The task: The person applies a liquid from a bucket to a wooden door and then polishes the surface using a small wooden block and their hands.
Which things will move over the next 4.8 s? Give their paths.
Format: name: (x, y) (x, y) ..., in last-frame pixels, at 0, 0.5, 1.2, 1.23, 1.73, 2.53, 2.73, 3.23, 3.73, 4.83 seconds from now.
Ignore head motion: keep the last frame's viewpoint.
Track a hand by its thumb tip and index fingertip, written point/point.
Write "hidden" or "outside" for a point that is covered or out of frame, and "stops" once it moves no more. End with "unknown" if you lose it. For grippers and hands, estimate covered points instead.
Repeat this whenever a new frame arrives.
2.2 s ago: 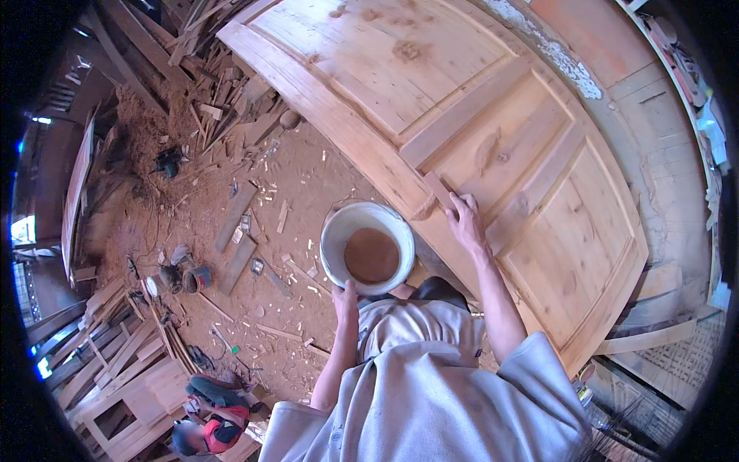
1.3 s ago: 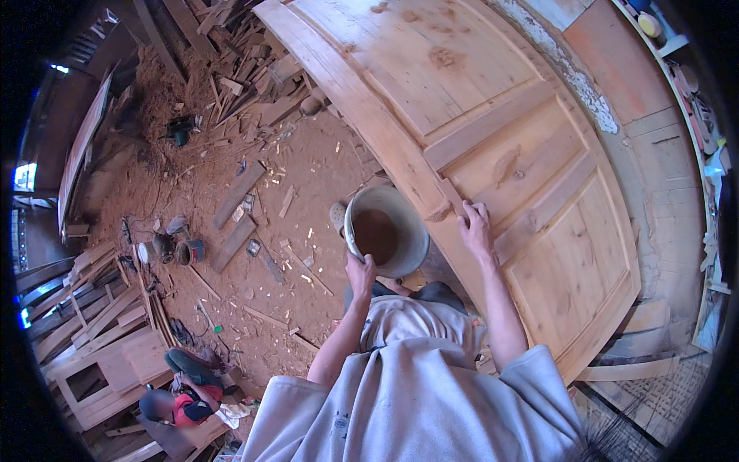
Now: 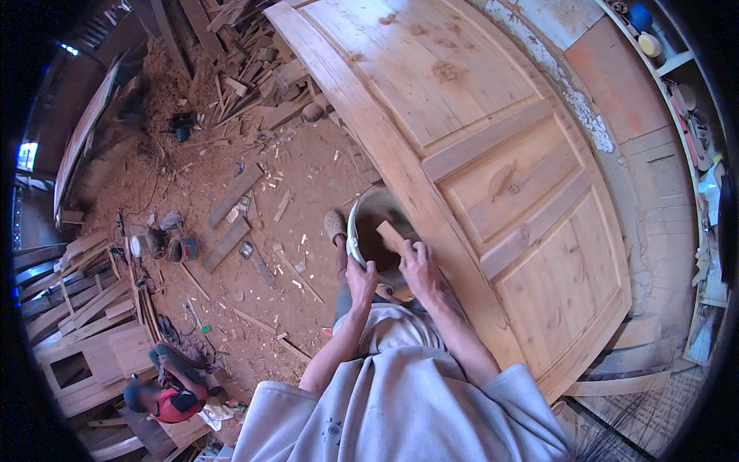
white plastic bucket: (383, 233) (387, 238) (388, 236) (386, 235) (386, 236) (372, 220) (369, 216) (363, 207) (355, 213) (325, 132)
small flat wooden block: (394, 240) (452, 209) (448, 215) (442, 216) (441, 190) (429, 178) (400, 192) (408, 163) (416, 236) (480, 300)
left hand: (367, 261)/(355, 252) (366, 262)/(355, 251) (369, 259)/(357, 252) (367, 259)/(356, 252) (365, 258)/(354, 251) (348, 238)/(334, 228) (344, 233)/(334, 226) (337, 221)/(330, 218) (323, 227)/(317, 225) (285, 170)/(286, 165)
right hand: (407, 258)/(410, 242) (452, 230)/(460, 210) (448, 236)/(456, 217) (444, 237)/(451, 218) (443, 210)/(449, 193) (433, 199)/(435, 180) (410, 210)/(410, 191) (416, 180)/(417, 162) (414, 256)/(423, 238) (488, 297)/(480, 291)

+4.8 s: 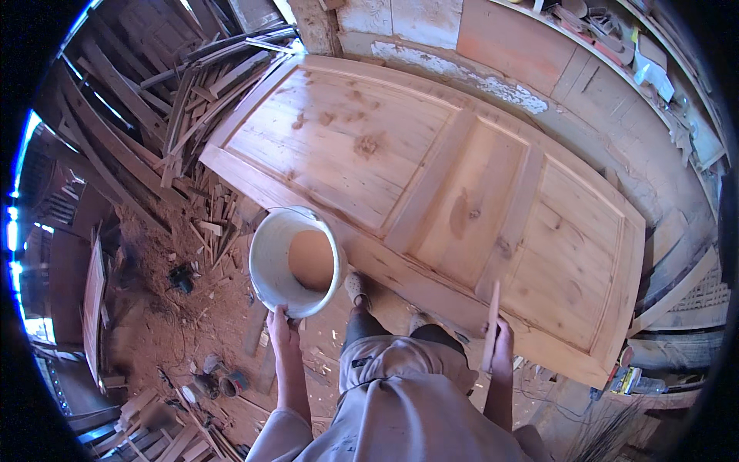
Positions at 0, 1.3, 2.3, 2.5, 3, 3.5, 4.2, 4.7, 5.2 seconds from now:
white plastic bucket: (297, 261) (242, 298) (252, 280) (255, 280) (259, 277) (262, 279) (258, 276) (262, 277) (264, 276)
small flat wooden block: (492, 323) (371, 159) (377, 160) stops
left hand: (282, 306)/(281, 300) (239, 319)/(243, 320) (250, 300)/(253, 302) (255, 301)/(257, 302) (261, 301)/(262, 302) (263, 301)/(265, 303) stops
right hand: (498, 318)/(490, 316) (382, 170)/(378, 158) (384, 170)/(382, 159) (386, 169)/(384, 160) (385, 167)/(384, 159) (384, 162)/(385, 155) (378, 163)/(380, 156) (383, 163)/(385, 158) (384, 162)/(386, 158)

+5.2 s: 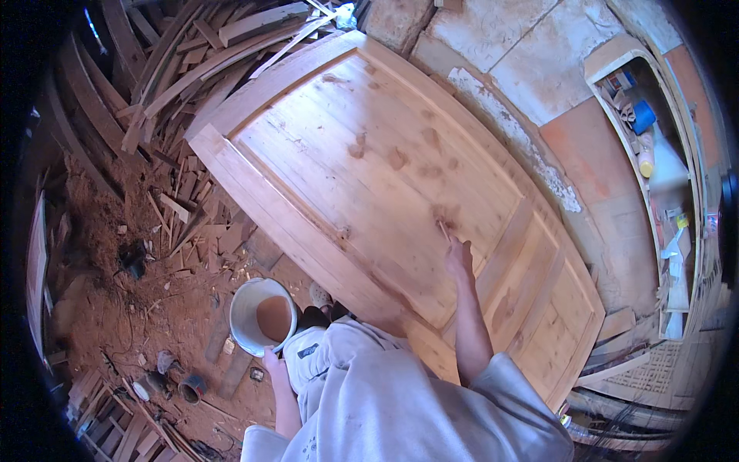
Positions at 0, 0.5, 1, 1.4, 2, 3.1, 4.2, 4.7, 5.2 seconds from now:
white plastic bucket: (264, 316) (263, 315) (261, 319) (256, 317) (263, 313) (262, 308) (259, 303) (258, 305) (259, 309)
small flat wooden block: (446, 233) (452, 222) (424, 233) (453, 220) (453, 227) (470, 237) (469, 238) (434, 222) (486, 243)
left hand: (270, 346)/(272, 346) (266, 344)/(268, 345) (261, 347)/(264, 350) (257, 347)/(260, 349) (260, 342)/(264, 344) (260, 335)/(263, 338) (256, 329)/(260, 332) (255, 331)/(259, 334) (256, 335)/(261, 338)
right hand: (454, 247)/(452, 237) (454, 231)/(458, 221) (428, 254)/(426, 237) (452, 240)/(453, 222) (450, 244)/(456, 228) (462, 249)/(472, 239) (461, 252)/(470, 241) (434, 240)/(442, 227) (481, 254)/(490, 243)

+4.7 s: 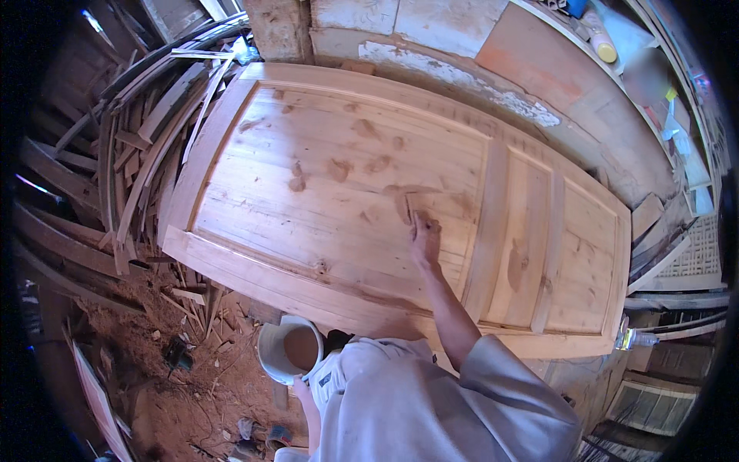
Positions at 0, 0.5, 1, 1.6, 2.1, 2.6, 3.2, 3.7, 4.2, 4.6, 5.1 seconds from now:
small flat wooden block: (413, 210) (479, 205) (463, 208) (397, 207) (444, 211) (457, 207) (457, 208) (411, 206) (371, 223) (425, 208) (428, 202)
right hand: (421, 228)/(424, 212) (478, 218)/(483, 204) (464, 211)/(467, 199) (404, 222)/(405, 206) (443, 241)/(449, 224) (457, 232)/(459, 215) (453, 232)/(459, 217) (415, 230)/(416, 212) (387, 251)/(383, 232) (434, 234)/(435, 214) (430, 226)/(432, 214)

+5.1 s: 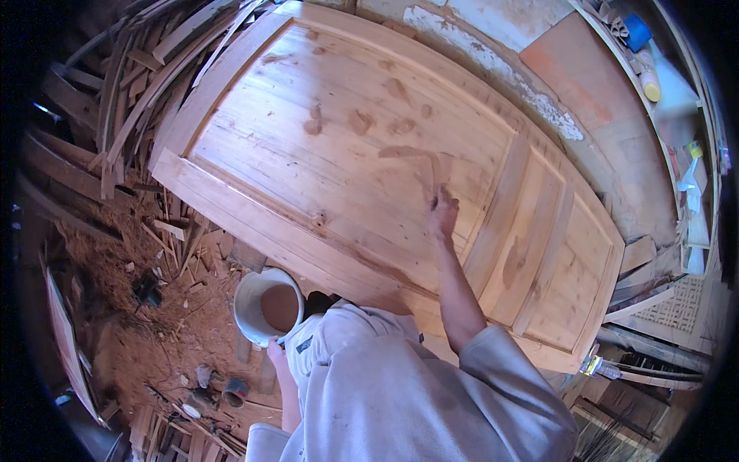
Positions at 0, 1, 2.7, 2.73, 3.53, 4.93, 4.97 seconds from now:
white plastic bucket: (269, 307) (269, 309) (269, 314) (267, 314) (247, 327) (215, 284) (215, 282)
small flat wooden block: (442, 176) (416, 170) (442, 180) (436, 176) (393, 159) (394, 135) (403, 137)
left hand: (274, 334)/(278, 335) (275, 338)/(279, 340) (275, 344)/(279, 345) (274, 344)/(278, 345) (255, 353)/(258, 352) (235, 316)/(225, 313) (235, 314)/(226, 312)
right hand: (439, 200)/(443, 188) (407, 194)/(414, 183) (431, 204)/(437, 190) (426, 201)/(431, 186) (392, 185)/(400, 169) (385, 155)/(394, 142) (388, 157)/(399, 143)

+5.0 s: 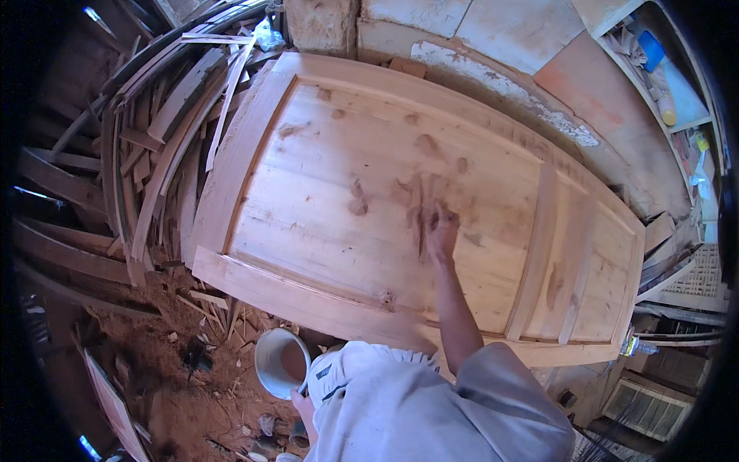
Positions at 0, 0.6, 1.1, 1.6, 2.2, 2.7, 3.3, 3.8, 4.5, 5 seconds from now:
small flat wooden block: (438, 196) (427, 195) (416, 193) (459, 193) (464, 196) (420, 194) (425, 198) (450, 230) (429, 213) (370, 202)
right hand: (428, 219)/(436, 204) (425, 216)/(430, 199) (412, 215)/(415, 196) (450, 209)/(458, 198) (457, 214)/(463, 202) (418, 211)/(425, 197) (418, 214)/(424, 202) (442, 255)/(449, 237) (419, 232)/(425, 216) (375, 222)/(376, 206)

